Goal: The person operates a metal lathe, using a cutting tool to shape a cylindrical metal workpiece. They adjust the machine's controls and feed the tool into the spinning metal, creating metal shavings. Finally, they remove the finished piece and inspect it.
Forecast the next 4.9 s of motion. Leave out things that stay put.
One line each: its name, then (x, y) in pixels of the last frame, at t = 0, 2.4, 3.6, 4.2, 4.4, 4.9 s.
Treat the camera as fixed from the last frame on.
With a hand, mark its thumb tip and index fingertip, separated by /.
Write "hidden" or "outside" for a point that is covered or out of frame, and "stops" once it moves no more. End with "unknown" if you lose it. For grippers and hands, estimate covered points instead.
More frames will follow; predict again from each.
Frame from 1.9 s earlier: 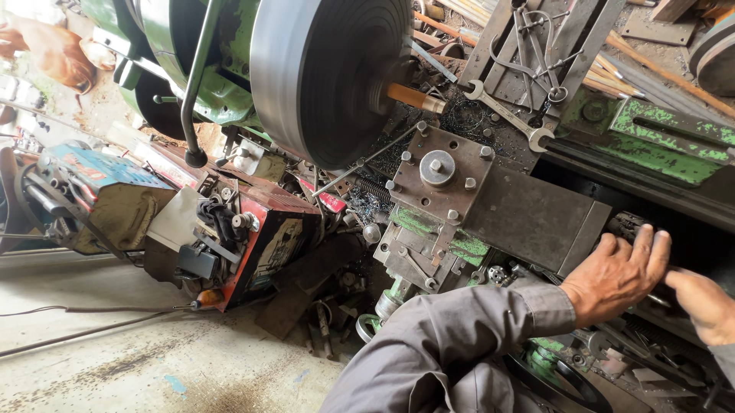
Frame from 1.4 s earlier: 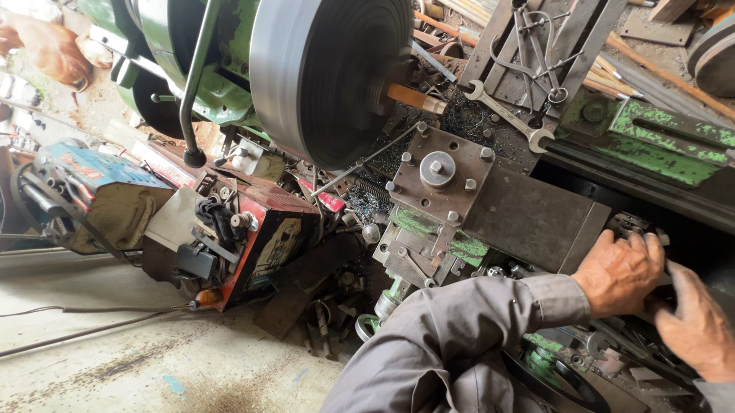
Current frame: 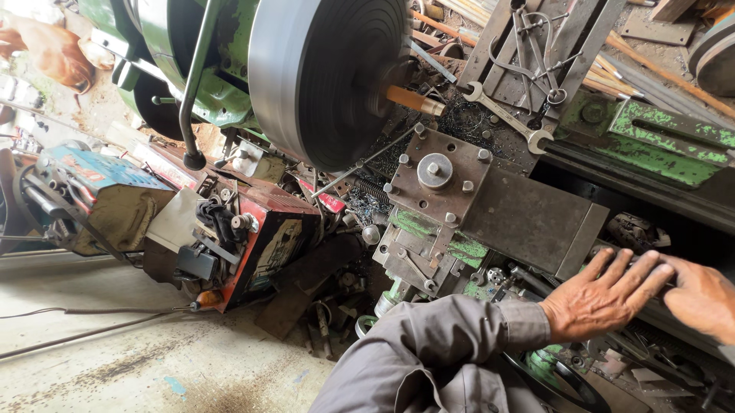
chrome ball crank handle: hidden hidden hidden (648, 283) (643, 294) (639, 301)
left hand: (636, 303)/(665, 265) (653, 267)/(643, 250) (605, 302)/(645, 269) (622, 285)/(642, 247) (623, 284)/(640, 242) (621, 288)/(626, 235)

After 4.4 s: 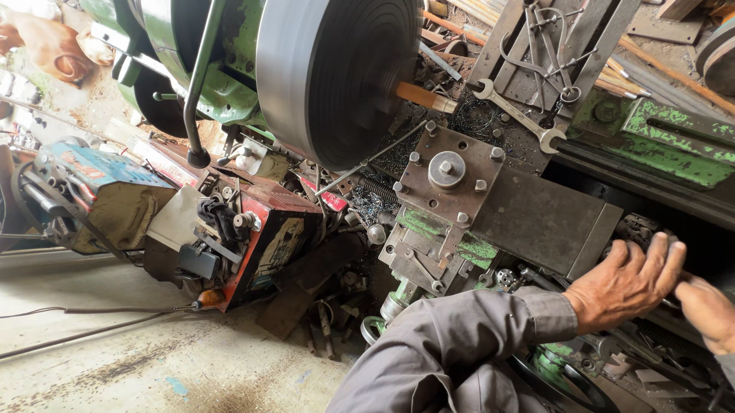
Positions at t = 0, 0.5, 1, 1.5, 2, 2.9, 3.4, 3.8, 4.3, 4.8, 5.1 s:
chrome ball crank handle: (673, 294) (669, 300) (665, 288) (662, 279) (654, 274) (657, 273) (658, 277) (660, 273) stops
left hand: (658, 282)/(676, 243) (656, 287)/(661, 235) (649, 297)/(668, 239) (438, 346)/(426, 339) (386, 361)/(379, 334) (389, 360)/(381, 336) (392, 361)/(383, 339) (392, 361)/(383, 341) (394, 360)/(383, 341) (401, 345)/(397, 328) (495, 334)/(489, 311)
right hand: (667, 279)/(644, 270) (656, 306)/(673, 278) (646, 302)/(668, 261) (664, 291)/(659, 265) (661, 286)/(643, 274) (626, 289)/(636, 299) (664, 248)/(631, 265) (657, 254)/(631, 270) (647, 287)/(650, 251) (653, 297)/(667, 250) (651, 298)/(673, 248)

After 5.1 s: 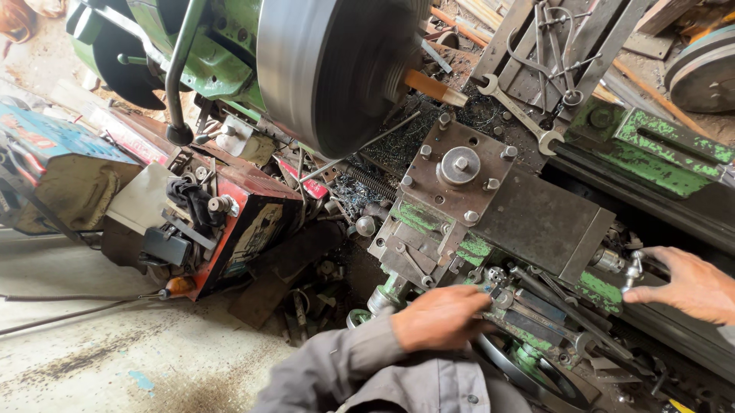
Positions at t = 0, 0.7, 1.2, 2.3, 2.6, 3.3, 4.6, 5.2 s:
chrome ball crank handle: (633, 271) (655, 284) hidden hidden hidden (654, 286) (654, 280) (647, 274)
left hand: (489, 333)/(483, 309) (640, 277)/(659, 242) (642, 274)/(639, 261) (653, 277)/(649, 267) (654, 282)/(653, 270) (633, 289)/(638, 270) (622, 298)/(629, 265) (624, 290)/(647, 260)
right hand: (625, 298)/(646, 252) (645, 293)/(666, 254) (636, 296)/(667, 260) (647, 282)/(635, 283) (661, 290)/(633, 279) (646, 298)/(627, 271) (617, 301)/(628, 261) (629, 297)/(614, 275)

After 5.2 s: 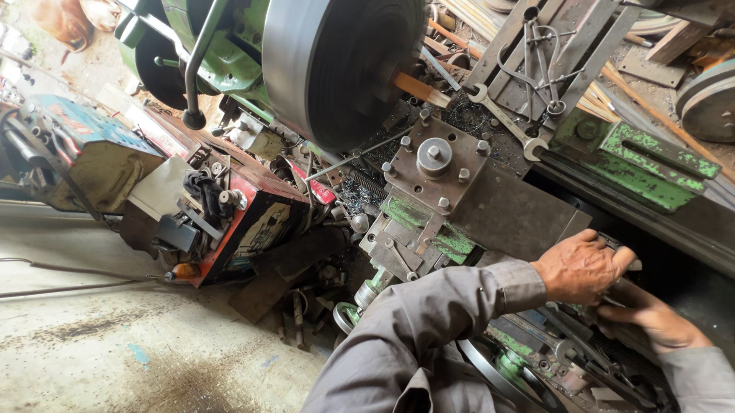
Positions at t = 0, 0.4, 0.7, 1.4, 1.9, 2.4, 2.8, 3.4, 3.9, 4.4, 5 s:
chrome ball crank handle: (622, 281) (621, 296) (625, 292) (635, 284) (633, 280) (635, 275) (638, 275) (635, 278) (629, 285) stops
left hand: (595, 292)/(615, 262) (610, 271)/(624, 259) (616, 268)/(620, 261) (630, 283)/(627, 256) (617, 274)/(624, 251) (611, 274)/(625, 251) (624, 294)/(630, 248) (622, 296)/(636, 242) (607, 287)/(634, 237) (606, 289)/(615, 254) (596, 285)/(629, 264)
right hand: (608, 306)/(596, 286) (647, 268)/(603, 281) (634, 268)/(604, 280) (627, 279)/(610, 278) (629, 288)/(620, 284) (622, 295)/(622, 274) (616, 301)/(632, 269) (622, 306)/(645, 274) (649, 301)/(656, 261) (623, 303)/(649, 271) (613, 301)/(652, 282)

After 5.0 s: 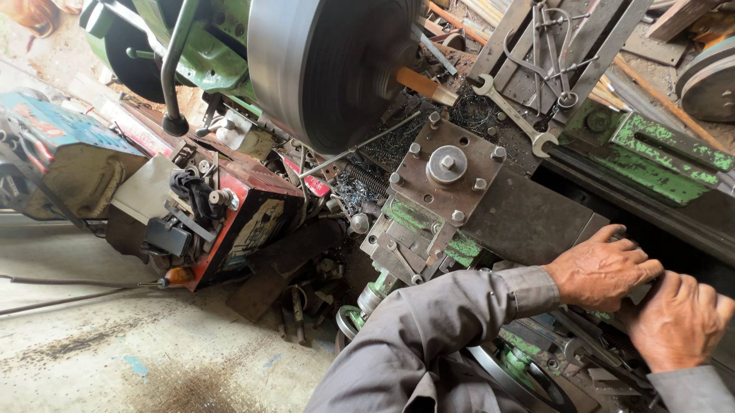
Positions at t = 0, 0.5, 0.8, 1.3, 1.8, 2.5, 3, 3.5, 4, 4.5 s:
chrome ball crank handle: (643, 289) (652, 293) (653, 297) (655, 303) (646, 306) (637, 302) (632, 300) (643, 281) (641, 293) (645, 293)
left hand: (615, 291)/(651, 270) (628, 296)/(655, 280) (636, 300)/(656, 287) (626, 309)/(653, 287) (635, 307)/(662, 278) (613, 298)/(663, 256) (624, 286)/(638, 254) (624, 279)/(626, 274) (624, 279)/(629, 275) (627, 291)/(638, 270)
right hand: (629, 303)/(672, 285) (633, 297)/(628, 298) (639, 304)/(625, 296) (634, 314)/(624, 292) (624, 316)/(625, 286) (609, 315)/(637, 272) (604, 303)/(640, 260) (604, 302)/(606, 288) (641, 281)/(615, 287) (628, 283)/(616, 285)

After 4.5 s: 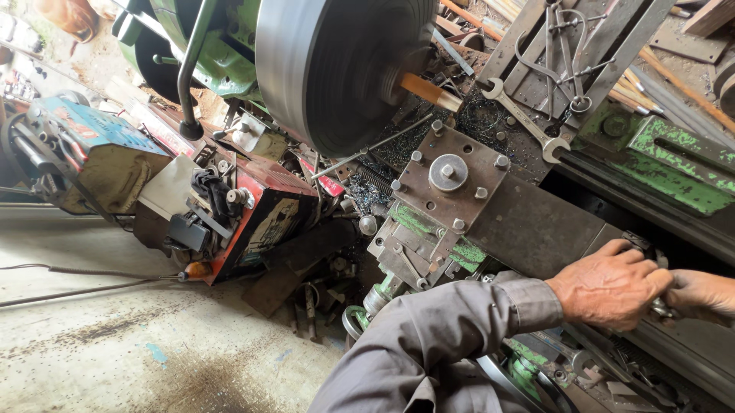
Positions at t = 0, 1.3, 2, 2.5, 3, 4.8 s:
chrome ball crank handle: (661, 305) (668, 297) (656, 300) (654, 302) (672, 307) (642, 306)
left hand: (640, 303)/(652, 282) (664, 324)/(662, 272) (629, 302)/(656, 263) (632, 301)/(652, 282) (647, 306)/(666, 292) (638, 309)/(621, 285)
right hand: (645, 294)/(632, 295) (638, 318)/(659, 285) (667, 316)/(678, 279) (652, 319)/(680, 286) (651, 320)/(655, 311) (618, 327)/(620, 301)

